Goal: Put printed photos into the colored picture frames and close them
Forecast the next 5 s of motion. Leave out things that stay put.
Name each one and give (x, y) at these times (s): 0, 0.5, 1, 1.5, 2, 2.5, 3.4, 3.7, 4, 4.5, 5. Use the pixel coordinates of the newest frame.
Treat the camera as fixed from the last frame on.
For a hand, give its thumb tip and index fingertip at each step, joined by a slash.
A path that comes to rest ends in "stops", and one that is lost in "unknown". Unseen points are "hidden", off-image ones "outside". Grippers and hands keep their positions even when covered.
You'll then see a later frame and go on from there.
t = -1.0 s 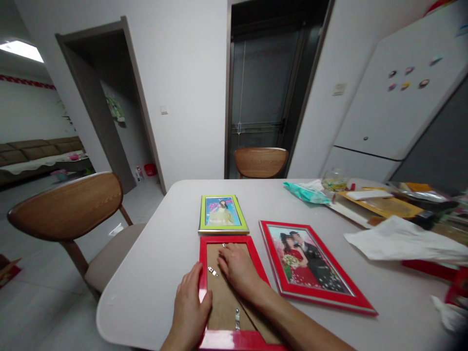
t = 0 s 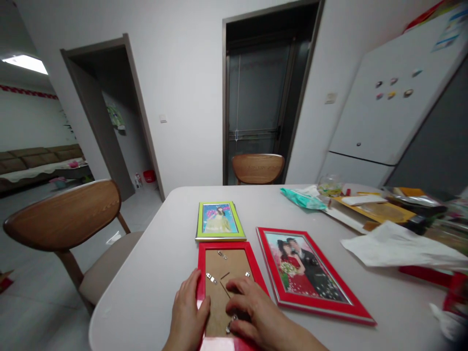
red picture frame: (235, 292) (235, 292) (235, 292) (242, 296) (246, 298) (237, 302) stops
large brown backing board with stand: (232, 290) (226, 288) (160, 298) (154, 303) stops
purple wedding photo with beige backing sheet: hidden (249, 257) (249, 257) (241, 295) (234, 277) (195, 303) (182, 269) (228, 289) (246, 300) (238, 301) (235, 300)
left hand: (203, 296)/(199, 271) (209, 287)/(201, 267) (148, 292)/(148, 280) (215, 331)/(216, 295) (245, 285)/(229, 243) (170, 302)/(166, 273) (184, 293)/(179, 277) (208, 299)/(200, 278) (213, 326)/(209, 293) outside/(225, 310) (231, 349)/(228, 309)
right hand: (234, 326)/(227, 315) (236, 299)/(226, 281) (261, 296)/(255, 279) (266, 279)/(260, 253) (255, 268)/(255, 240) (264, 287)/(258, 280) (209, 264)/(204, 251) (246, 271)/(236, 257) (258, 281)/(244, 261) (248, 276)/(240, 267) (248, 283)/(249, 272)

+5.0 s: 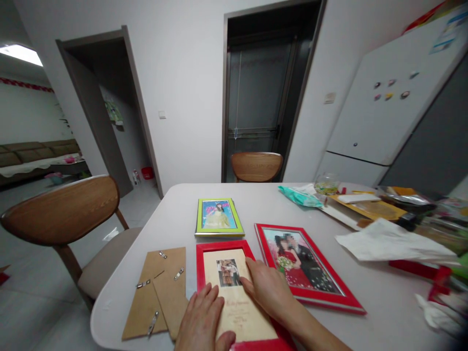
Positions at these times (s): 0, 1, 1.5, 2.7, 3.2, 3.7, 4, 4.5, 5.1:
red picture frame: (235, 292) (235, 292) (235, 292) (227, 282) stops
large brown backing board with stand: (159, 290) (194, 292) (230, 284) (225, 281) stops
purple wedding photo with beige backing sheet: (233, 292) (232, 269) hidden hidden hidden hidden hidden hidden hidden
right hand: (246, 276)/(247, 265) (216, 328)/(203, 292) (256, 319)/(245, 298) (240, 279)/(235, 267) (238, 280)/(237, 268) (204, 274)/(205, 279) (203, 271)/(204, 275) (207, 273)/(206, 276) (208, 267)/(206, 270)

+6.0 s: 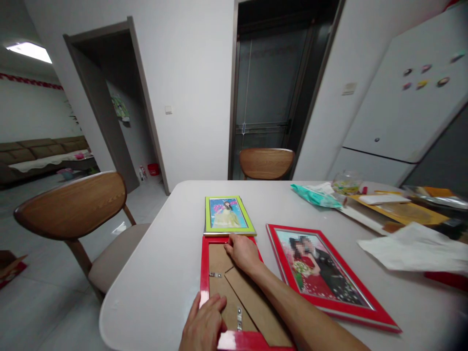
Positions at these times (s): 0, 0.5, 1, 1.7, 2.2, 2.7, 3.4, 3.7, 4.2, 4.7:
red picture frame: (237, 288) (236, 299) (279, 280) (319, 262) (308, 247) (312, 249) stops
large brown backing board with stand: (235, 286) (234, 299) hidden hidden hidden hidden hidden hidden hidden hidden
purple wedding photo with beige backing sheet: hidden hidden (276, 277) (318, 259) (307, 245) (311, 248) stops
lime green picture frame: (227, 214) (227, 214) (227, 214) (227, 214) (227, 214) (231, 220) (242, 298) (238, 292) stops
right hand: (228, 244)/(229, 246) (264, 251)/(259, 248) (304, 272)/(292, 252) (344, 259)/(336, 246) (308, 235)/(303, 223) (252, 227)/(248, 222) outside/(203, 325) outside/(200, 341) (260, 276)/(255, 278) (231, 283)/(229, 285)

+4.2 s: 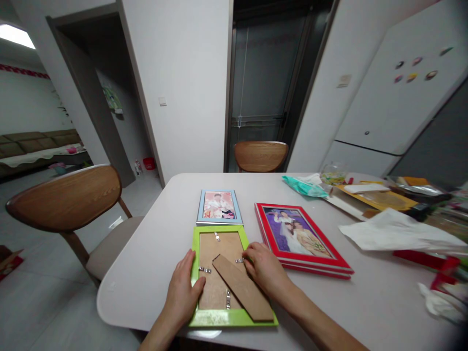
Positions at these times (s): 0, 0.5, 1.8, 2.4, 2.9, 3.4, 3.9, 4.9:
small brown backing board with stand: (226, 269) (226, 269) (226, 269) (226, 269) (223, 269) (200, 265) (165, 271) (160, 272)
white-backed photo of girl in yellow dress: hidden hidden hidden hidden hidden (236, 268) (236, 268) (189, 270)
left hand: (199, 276)/(194, 252) (198, 277)/(193, 253) (196, 277)/(195, 252) (196, 278)/(196, 252) (197, 276)/(193, 253) (184, 258)/(185, 249) (151, 260)/(145, 249) (167, 278)/(157, 253)
right hand: (247, 259)/(243, 261) (220, 265)/(218, 267) (223, 299)/(219, 299) (216, 239)/(212, 237) (232, 292)/(226, 268) (231, 276)/(226, 257) (259, 274)/(254, 245) (261, 275)/(256, 256)

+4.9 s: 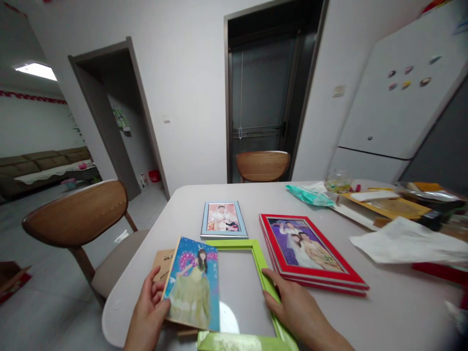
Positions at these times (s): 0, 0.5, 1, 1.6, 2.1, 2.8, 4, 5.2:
lime green picture frame: (238, 291) (234, 290) (234, 290) (234, 290) (234, 290) (234, 290) (234, 290) (231, 275)
small brown backing board with stand: (162, 268) (162, 268) (162, 268) (162, 268) (162, 268) (162, 268) (230, 282) (230, 273)
white-backed photo of girl in yellow dress: (193, 286) (201, 289) (190, 274) (239, 290) (236, 286) (232, 286) hidden hidden
left hand: (171, 294)/(162, 268) (181, 303)/(180, 277) (196, 291)/(195, 261) (210, 306)/(208, 279) (219, 324)/(224, 297) (213, 326)/(220, 298) (218, 319)/(223, 289) (221, 327)/(221, 315)
right hand: (268, 292)/(262, 271) (239, 283)/(233, 262) (208, 255)/(202, 242) (258, 275)/(248, 252) (254, 270)/(248, 252) (251, 274)/(248, 259) (257, 305)/(242, 287) (234, 304)/(229, 306)

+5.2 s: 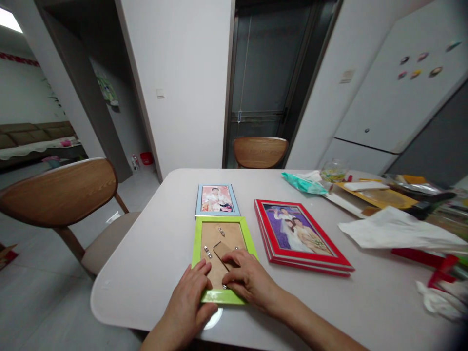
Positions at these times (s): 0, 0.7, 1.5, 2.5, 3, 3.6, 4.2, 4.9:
lime green picture frame: (225, 257) (225, 258) (225, 258) (225, 258) (225, 258) (225, 258) (221, 249) (300, 219)
left hand: (212, 305)/(213, 294) (211, 301)/(212, 288) (209, 301)/(211, 271) (207, 308)/(211, 272) (207, 308)/(211, 283) (210, 311)/(213, 293) (208, 291)/(205, 283) (279, 245)/(267, 225)
right hand: (226, 283)/(221, 285) (242, 258)/(234, 255) (245, 248)/(241, 251) (204, 254)/(204, 262) (222, 233)/(219, 235) (220, 225)/(220, 226) (252, 229)/(234, 234) (317, 212)/(307, 205)

